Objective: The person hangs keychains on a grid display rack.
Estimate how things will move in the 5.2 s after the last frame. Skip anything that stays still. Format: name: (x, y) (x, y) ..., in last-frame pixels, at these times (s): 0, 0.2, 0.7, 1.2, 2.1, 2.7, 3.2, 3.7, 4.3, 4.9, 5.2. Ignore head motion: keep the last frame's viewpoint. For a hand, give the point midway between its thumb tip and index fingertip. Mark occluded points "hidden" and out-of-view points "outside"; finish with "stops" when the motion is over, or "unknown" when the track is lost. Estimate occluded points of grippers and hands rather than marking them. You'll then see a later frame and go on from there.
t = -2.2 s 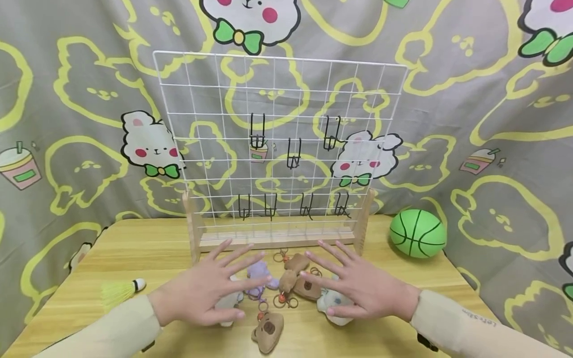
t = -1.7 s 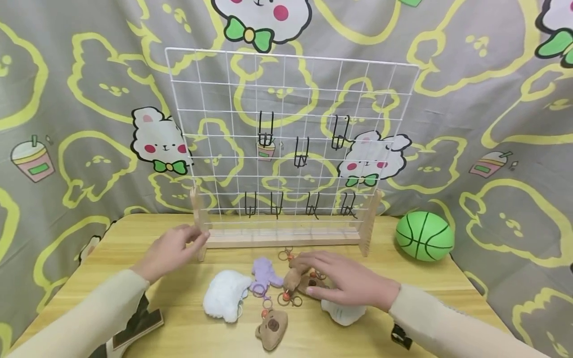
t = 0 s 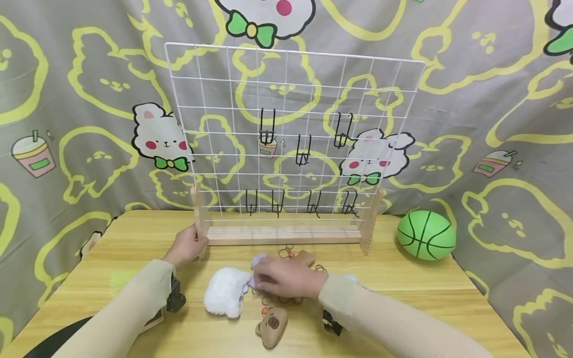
purple bunny plush keychain: (259, 265) (263, 279) (259, 275) (261, 219) (265, 176) stops
right hand: (257, 290) (258, 278) (261, 248) (269, 183) (270, 147) (271, 175) (273, 218) (260, 242) (243, 300) (233, 307) (240, 305)

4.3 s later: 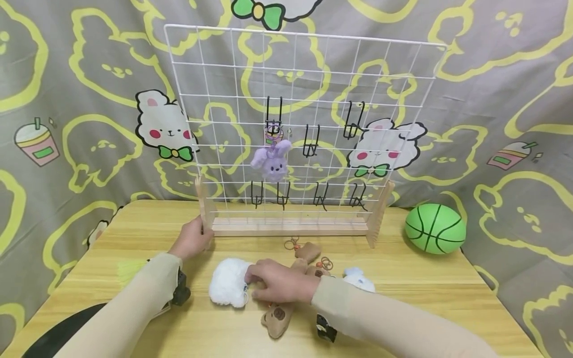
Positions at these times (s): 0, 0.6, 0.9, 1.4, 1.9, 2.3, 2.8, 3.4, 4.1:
white cat plush keychain: (230, 282) (226, 282) (225, 282) (225, 281) (226, 281) (226, 282) (226, 282) (231, 280) (282, 273)
right hand: (249, 292) (239, 299) (246, 298) (255, 294) (254, 296) (249, 305) (252, 301) (248, 265) (278, 233)

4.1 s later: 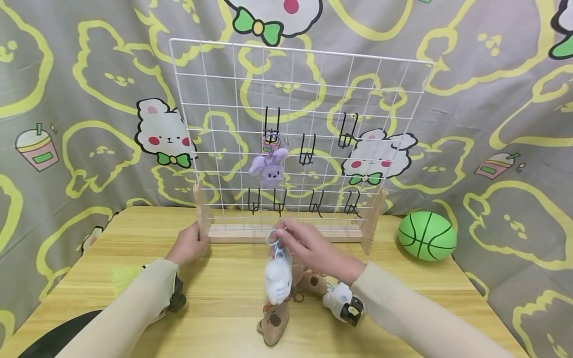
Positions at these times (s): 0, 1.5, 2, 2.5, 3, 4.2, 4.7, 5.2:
white cat plush keychain: (278, 277) (303, 188) stops
white cat plush keychain: (342, 299) (342, 299) (342, 299) (342, 299) (342, 299) (352, 313) (356, 317) (357, 309)
right hand: (275, 237) (313, 159) (316, 161) (333, 178) (333, 238) (329, 296) (331, 294) (340, 281)

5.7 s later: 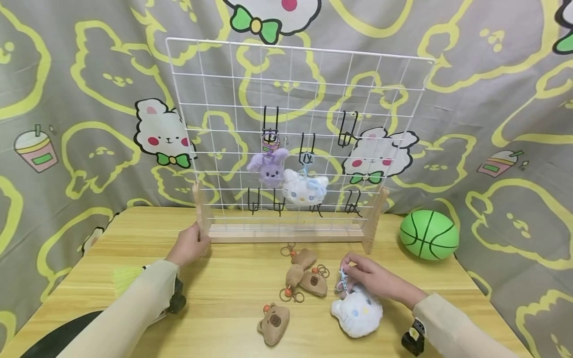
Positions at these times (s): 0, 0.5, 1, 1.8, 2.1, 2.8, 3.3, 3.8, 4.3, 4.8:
white cat plush keychain: (358, 312) (346, 298) (343, 294) (343, 294) (342, 295) (340, 285) (348, 241) (356, 186) (345, 172) (342, 173)
right hand: (345, 273) (346, 266) (344, 265) (346, 263) (345, 260) (350, 254) (360, 207) (372, 144) (360, 134) (357, 137)

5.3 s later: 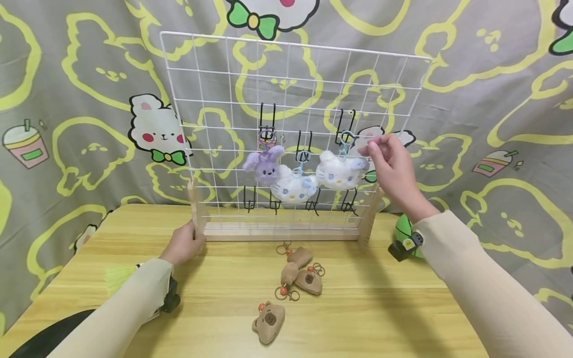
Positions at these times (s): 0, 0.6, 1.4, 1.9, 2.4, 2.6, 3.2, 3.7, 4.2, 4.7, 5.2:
brown capybara plush keychain: (269, 322) (269, 322) (269, 321) (274, 313) (280, 312) (279, 312) (281, 313) (279, 299) (272, 254) (254, 236) (252, 231)
right hand: (371, 143) (339, 221) (265, 315) (272, 324) (276, 323) (276, 322) (276, 328) (269, 304) (262, 241) (251, 217) (249, 213)

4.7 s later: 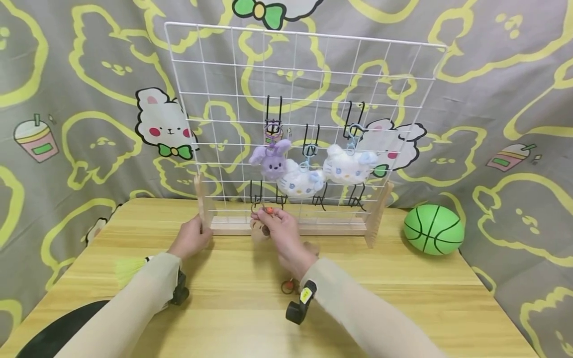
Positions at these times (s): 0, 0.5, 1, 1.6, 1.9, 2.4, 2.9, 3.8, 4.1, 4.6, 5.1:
brown capybara plush keychain: (261, 232) (258, 226) (255, 230) (254, 227) (255, 223) stops
brown capybara plush keychain: (296, 268) (296, 268) (296, 268) (296, 268) (296, 268) (296, 268) (295, 272) (294, 279) (295, 281) (298, 282) (297, 260)
right hand: (257, 212) (256, 208) (252, 215) (256, 221) (263, 222) (274, 233) (279, 279) (286, 294) (283, 292) (283, 271) (285, 243)

